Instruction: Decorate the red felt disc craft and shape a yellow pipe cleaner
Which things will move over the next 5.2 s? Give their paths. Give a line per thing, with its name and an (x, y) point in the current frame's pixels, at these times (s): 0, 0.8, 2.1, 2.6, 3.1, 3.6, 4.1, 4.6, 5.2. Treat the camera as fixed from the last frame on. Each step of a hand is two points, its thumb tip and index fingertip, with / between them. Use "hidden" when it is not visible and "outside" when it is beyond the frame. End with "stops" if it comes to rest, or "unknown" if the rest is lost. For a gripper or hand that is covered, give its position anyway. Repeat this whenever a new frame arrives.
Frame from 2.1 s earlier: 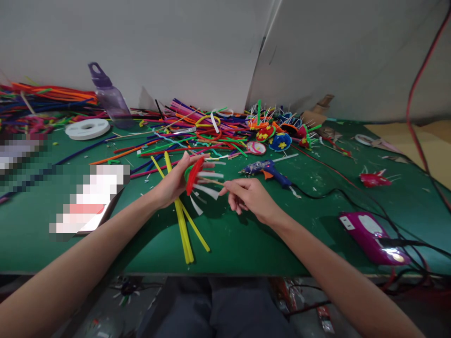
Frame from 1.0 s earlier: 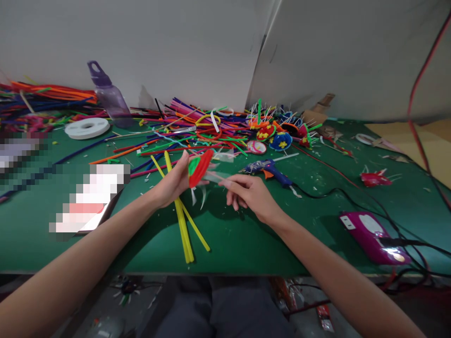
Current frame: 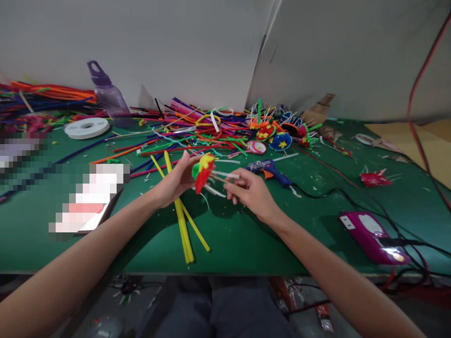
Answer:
red felt disc craft with yellow flowers: (203, 174) (201, 175) (190, 191) (200, 174) (208, 182) (203, 165) (208, 176) stops
blue hot glue gun: (266, 169) (266, 169) (266, 169) (266, 169) (266, 169) (266, 169) (267, 163) (258, 145) (255, 146)
left hand: (187, 149)/(213, 156) (188, 149)/(213, 155) (191, 151)/(213, 151) (195, 152)/(211, 169) (199, 171)/(202, 173) (193, 156)/(198, 155) (204, 167)/(203, 170) (200, 161)/(201, 163) (200, 163)/(202, 164)
right hand: (224, 184)/(227, 183) (223, 185)/(230, 190) (211, 194)/(220, 201) (223, 180)/(223, 186) (227, 178)/(227, 170) (262, 174)/(278, 176) (264, 169)/(276, 167) (255, 163)/(268, 150) (257, 164)/(266, 152)

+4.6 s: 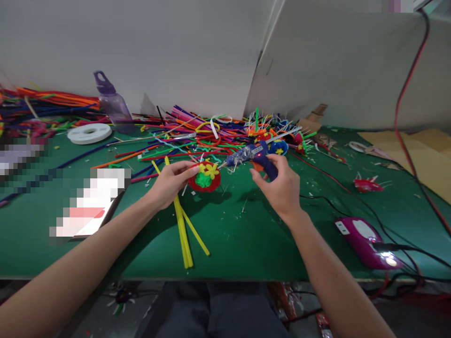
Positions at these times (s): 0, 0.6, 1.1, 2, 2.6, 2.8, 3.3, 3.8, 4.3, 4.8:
red felt disc craft with yellow flowers: (205, 177) (206, 179) (206, 179) (204, 178) (204, 177) (203, 176) (197, 175) (195, 175) (202, 179) (208, 186)
blue hot glue gun: (255, 156) (252, 156) (252, 156) (255, 155) (253, 171) (252, 176) stops
left hand: (200, 168)/(202, 169) (201, 169)/(202, 170) (202, 169)/(203, 171) (202, 169)/(202, 171) (200, 167)/(202, 169) (198, 166)/(199, 168) (192, 164)/(194, 166) (191, 165)/(193, 167) (197, 169)/(198, 171) (205, 176)/(206, 178)
right hand: (253, 170)/(265, 158) (255, 171)/(263, 159) (256, 171)/(262, 159) (259, 169)/(264, 160) (255, 178)/(264, 172) (251, 179)/(261, 175) (179, 215)/(179, 215) (176, 218)/(177, 223) (224, 185)/(223, 187) (223, 185)/(220, 187)

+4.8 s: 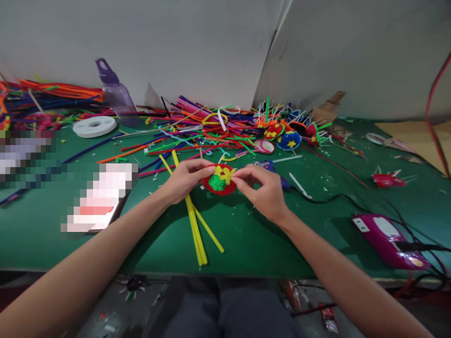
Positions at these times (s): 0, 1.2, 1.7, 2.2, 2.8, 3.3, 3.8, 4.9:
blue hot glue gun: (268, 169) (268, 169) (268, 169) (268, 169) (268, 169) (268, 167) (270, 148) (263, 148)
left hand: (217, 169)/(217, 171) (218, 170)/(218, 171) (219, 172)/(219, 173) (219, 172)/(219, 172) (218, 170)/(217, 172) (215, 171)/(217, 169) (209, 186)/(220, 175) (215, 178)/(211, 173)
right hand: (236, 178)/(233, 180) (234, 178)/(233, 177) (233, 179)/(233, 177) (233, 179)/(233, 177) (266, 161)/(274, 166) (269, 172)/(279, 170) (270, 160)/(280, 151) (266, 164)/(275, 149)

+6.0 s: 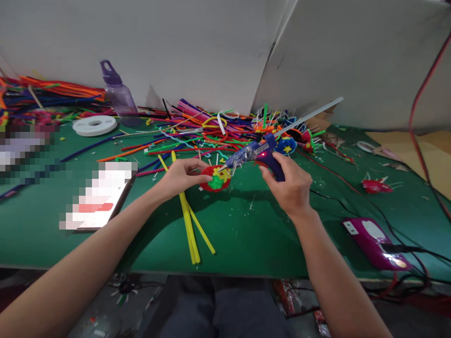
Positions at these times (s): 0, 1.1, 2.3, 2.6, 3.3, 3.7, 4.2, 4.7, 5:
blue hot glue gun: (259, 153) (262, 154) (259, 154) (259, 155) (285, 149) (279, 172) stops
left hand: (213, 179)/(210, 174) (210, 169)/(209, 167) (209, 166)/(208, 164) (209, 166)/(208, 164) (210, 169)/(210, 167) (209, 166)/(208, 163) (206, 163)/(205, 161) (209, 167)/(207, 164) (212, 174)/(212, 170)
right hand: (263, 168)/(269, 153) (264, 170)/(275, 156) (264, 170)/(270, 155) (265, 170)/(270, 155) (287, 161)/(295, 158) (279, 177)/(284, 178) (254, 160)/(253, 162) (255, 158)/(253, 161) (242, 162)/(241, 164)

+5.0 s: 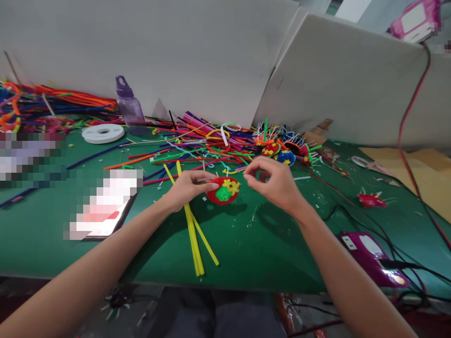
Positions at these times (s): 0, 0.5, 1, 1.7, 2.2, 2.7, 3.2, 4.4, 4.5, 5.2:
red felt disc craft with yellow flowers: (223, 191) (224, 193) (223, 194) (222, 195) (222, 195) (222, 195) (222, 195) (223, 191) (221, 181) (190, 153)
left hand: (219, 186)/(218, 181) (221, 188)/(220, 183) (221, 190)/(220, 183) (222, 191)/(220, 185) (222, 190)/(221, 185) (222, 191)/(221, 186) (222, 190)/(221, 186) (220, 186)/(219, 181) (213, 175)/(212, 171) (176, 148)/(179, 145)
right hand: (249, 175)/(248, 178) (234, 185)/(233, 189) (233, 189)/(236, 178) (232, 187)/(236, 179) (234, 188)/(236, 178) (234, 186)/(236, 178) (234, 186)/(235, 178) (252, 170)/(252, 169) (276, 155)/(273, 157) (235, 161)/(229, 164)

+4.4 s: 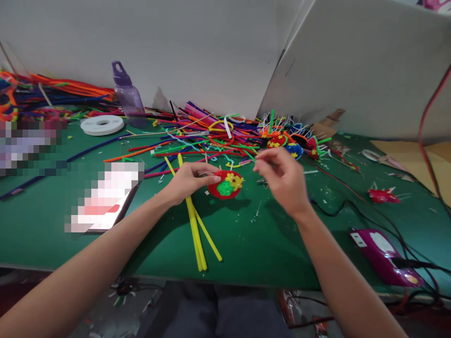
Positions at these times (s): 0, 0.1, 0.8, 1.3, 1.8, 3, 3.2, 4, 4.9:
red felt disc craft with yellow flowers: (225, 184) (223, 173) (190, 143) (191, 144) (192, 145) (196, 148) (196, 148) (172, 134) (160, 126)
left hand: (222, 179)/(221, 174) (215, 167)/(214, 163) (176, 138)/(179, 135) (176, 140)/(180, 135) (177, 141)/(180, 136) (181, 142)/(184, 137) (182, 142)/(185, 136) (158, 133)/(159, 125) (149, 137)/(145, 131)
right hand: (257, 161)/(257, 160) (285, 144)/(281, 147) (238, 153)/(231, 157) (233, 148)/(227, 151) (249, 149)/(240, 149) (273, 156)/(272, 156) (274, 156)/(268, 159) (266, 150)/(261, 152) (213, 166)/(206, 166)

